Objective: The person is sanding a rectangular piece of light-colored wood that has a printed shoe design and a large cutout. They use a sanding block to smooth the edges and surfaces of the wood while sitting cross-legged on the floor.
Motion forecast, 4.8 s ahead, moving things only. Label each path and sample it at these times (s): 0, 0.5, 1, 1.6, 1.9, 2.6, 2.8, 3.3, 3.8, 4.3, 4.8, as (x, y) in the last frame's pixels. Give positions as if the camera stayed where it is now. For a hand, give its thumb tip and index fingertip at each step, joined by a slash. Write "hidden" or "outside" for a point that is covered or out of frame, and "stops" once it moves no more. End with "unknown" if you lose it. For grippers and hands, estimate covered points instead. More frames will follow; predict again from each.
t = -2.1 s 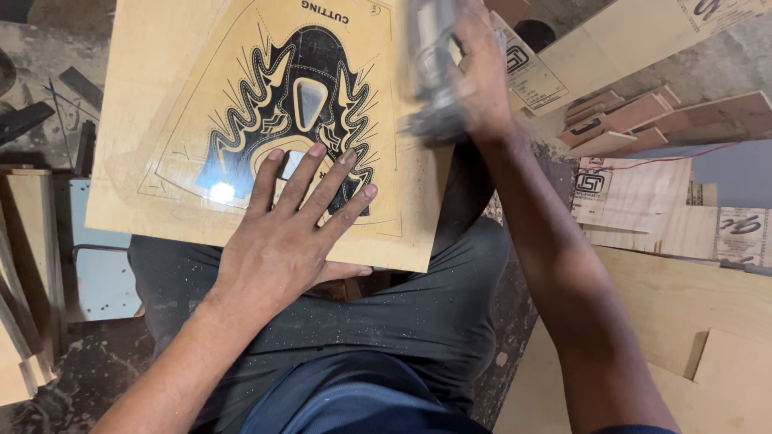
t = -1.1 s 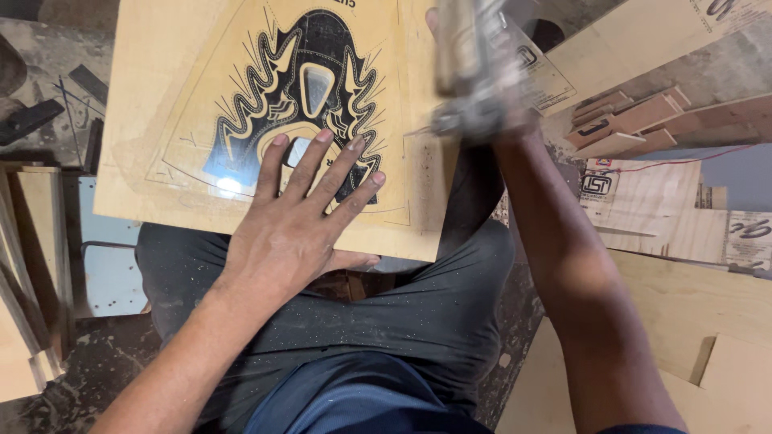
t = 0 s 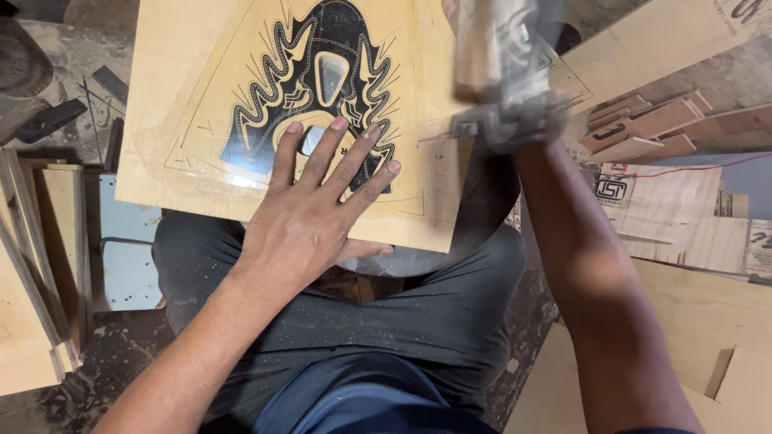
square plywood board with arch-shaped cutout: (304, 84) (287, 96) (327, 188) (235, 390) outside outside outside (231, 201) (458, 107) (433, 96) (420, 97)
wood piece with black shoe design: (320, 96) (330, 98) (350, 119) (327, 127) (319, 103) outside outside stops
left hand: (385, 254)/(395, 163) (388, 264)/(395, 171) (261, 147)/(165, 66) (173, 130)/(148, 101) (225, 146)/(208, 110) outside outside (349, 242)/(308, 155) (401, 198)/(388, 104) (383, 191)/(378, 98) (372, 189)/(380, 97)
right hand: (458, 32)/outside (481, 22)/outside (520, 99)/(520, 96) (340, 310)/(294, 254) (368, 236)/(323, 231) (311, 235)/(296, 223) (374, 192)/(366, 180) (440, 136)/(433, 119) (434, 170)/(489, 113) (411, 170)/(470, 117) (409, 171)/(470, 121)

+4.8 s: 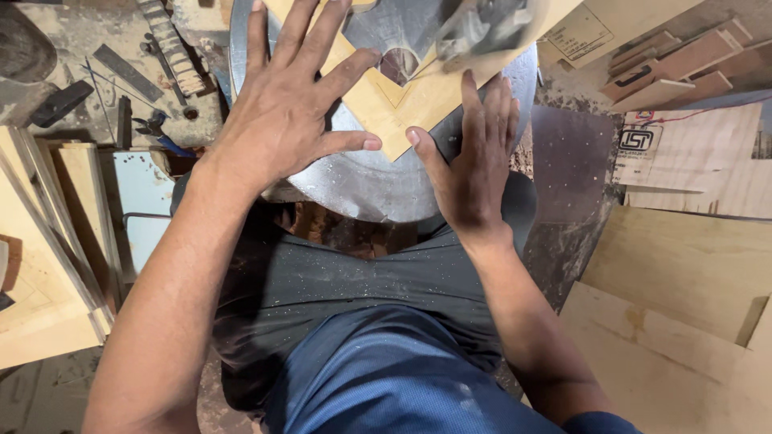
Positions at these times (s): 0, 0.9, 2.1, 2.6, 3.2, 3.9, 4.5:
square plywood board with arch-shaped cutout: (392, 22) (369, 17) (287, 15) (274, 15) (259, 11) (245, 6) (257, 60)
left hand: (374, 154)/(374, 56) (368, 137)/(380, 40) (363, 144)/(364, 83) (364, 137)/(365, 76) (361, 131)/(361, 70) (363, 129)/(359, 65) unknown
right hand: (411, 134)/(471, 75) (398, 142)/(473, 83) (427, 125)/(445, 82) (428, 116)/(447, 69) (425, 112)/(440, 105) (419, 108)/(429, 82) (439, 97)/(436, 59)

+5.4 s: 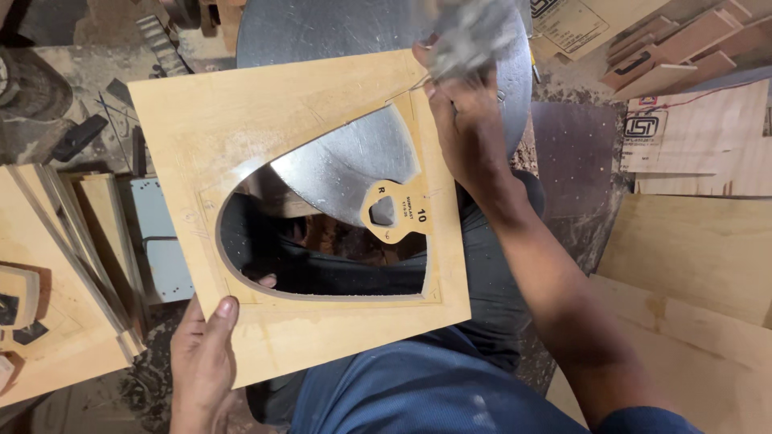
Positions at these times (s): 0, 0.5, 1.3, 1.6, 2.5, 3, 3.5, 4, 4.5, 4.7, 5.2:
square plywood board with arch-shaped cutout: (308, 211) (309, 211) (309, 204) (311, 201) (294, 203) (266, 33) (342, 16) (394, 10) (374, 51) (347, 62) (320, 29)
left hand: (230, 297)/(243, 275) (224, 295)/(235, 269) (227, 289)/(239, 264) (227, 286)/(239, 264) (168, 267)/(136, 242) (336, 113)/(268, 67) (342, 64)/(310, 13) (353, 48)/outside (303, 72)/outside (399, 177)/(369, 98) (379, 211)/(346, 119)
right hand: (432, 86)/(419, 60) (431, 85)/(424, 76) (433, 67)/(424, 42) (435, 68)/(428, 75) (437, 99)/(424, 73) (444, 156)/(434, 125) (428, 185)/(425, 150) (418, 190)/(413, 160) (478, 138)/(490, 96) (449, 161)/(458, 128) (407, 141)/(447, 79)

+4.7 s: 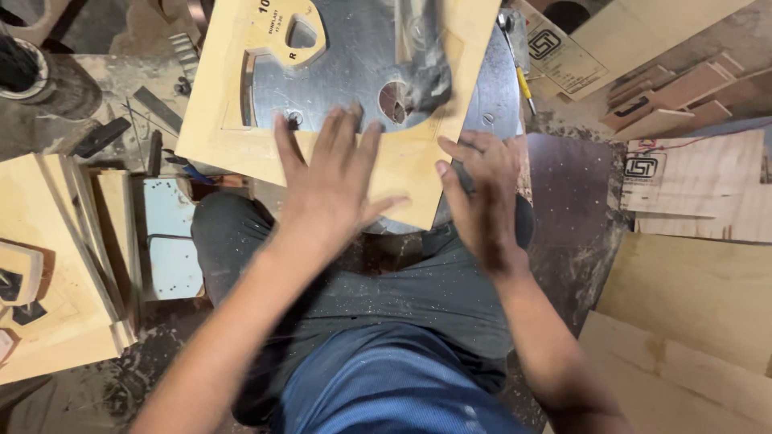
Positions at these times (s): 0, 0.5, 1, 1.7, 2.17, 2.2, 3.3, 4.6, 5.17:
square plywood board with arch-shaped cutout: (344, 72) (322, 42) (323, 44) (330, 60) (323, 62) (323, 62) (280, 98) (277, 86) (272, 84)
left hand: (388, 182)/(362, 106) (365, 212)/(341, 124) (363, 199)/(341, 117) (362, 196)/(344, 114) (363, 195)/(341, 113) (363, 194)/(341, 113) (359, 235)/(336, 161) (363, 224)/(336, 150) (336, 165)/(297, 100)
right hand: (436, 170)/(445, 139) (399, 150)/(440, 96) (398, 145)/(445, 90) (402, 143)/(444, 93) (400, 138)/(443, 83) (400, 136)/(447, 80) (416, 131)/(422, 104) (415, 108)/(417, 109) (420, 107)/(425, 117)

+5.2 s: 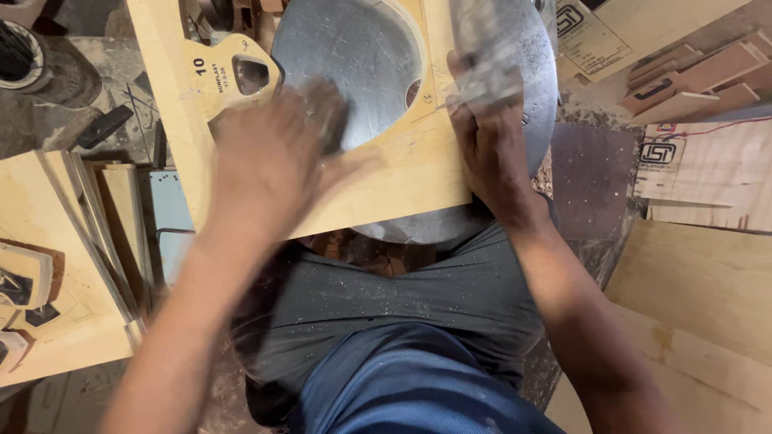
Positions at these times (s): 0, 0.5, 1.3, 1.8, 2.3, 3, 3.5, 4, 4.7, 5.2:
square plywood board with arch-shaped cutout: (302, 78) (302, 126) (348, 188) (349, 185) (351, 183) (347, 180) (343, 188) (302, 97) (392, 45) (413, 56)
left hand: (370, 167)/(331, 98) (178, 38)/(153, 6) (247, 236)/(189, 197) (245, 229)/(186, 194) (251, 229)/(191, 193) (245, 227)/(181, 194) (239, 231)/(166, 181) (417, 184)/(381, 133) (382, 138)/(368, 100) (422, 183)/(395, 107)
right hand: (456, 102)/(461, 113) (457, 100)/(467, 61) (433, 76)/(452, 45) (431, 68)/(450, 50) (438, 60)/(460, 10) (437, 48)/(454, 2) (461, 93)/(447, 77) (453, 151)/(449, 126) (404, 220)/(414, 185) (463, 137)/(472, 108)

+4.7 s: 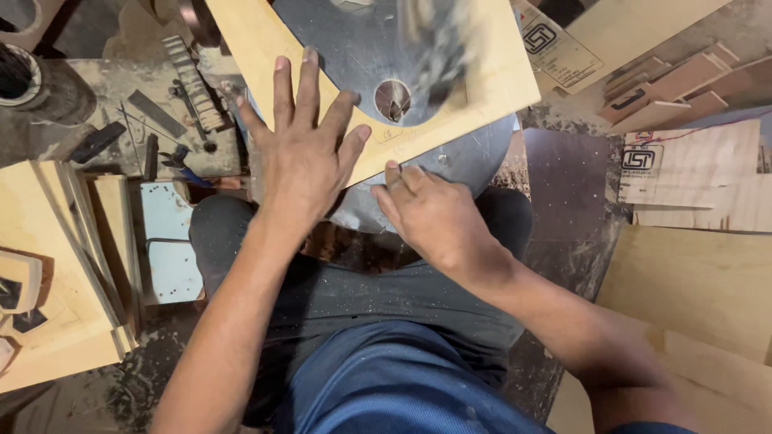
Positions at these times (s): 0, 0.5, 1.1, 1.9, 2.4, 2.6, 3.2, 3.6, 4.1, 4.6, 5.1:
square plywood board with arch-shaped cutout: (368, 42) (389, 55) (391, 52) (380, 58) (352, 59) (335, 58) (309, 69) (308, 67) (304, 64) (302, 66) (284, 68)
left hand: (362, 128)/(349, 95) (400, 169)/(373, 99) (396, 172)/(377, 83) (395, 164)/(375, 74) (412, 164)/(358, 86) (387, 163)/(360, 114) (381, 168)/(372, 122) (379, 167)/(370, 118) (378, 165)/(366, 117) stops
right hand: (383, 201)/(392, 169) (439, 131)/(446, 103) (425, 163)/(465, 108) (424, 157)/(461, 101) (457, 130)/(465, 96) (476, 101)/(474, 72) (464, 84)/(460, 55) (462, 73)/(459, 48) (469, 78)/(474, 35) (468, 62)/(463, 34) (424, 119)/(435, 107)

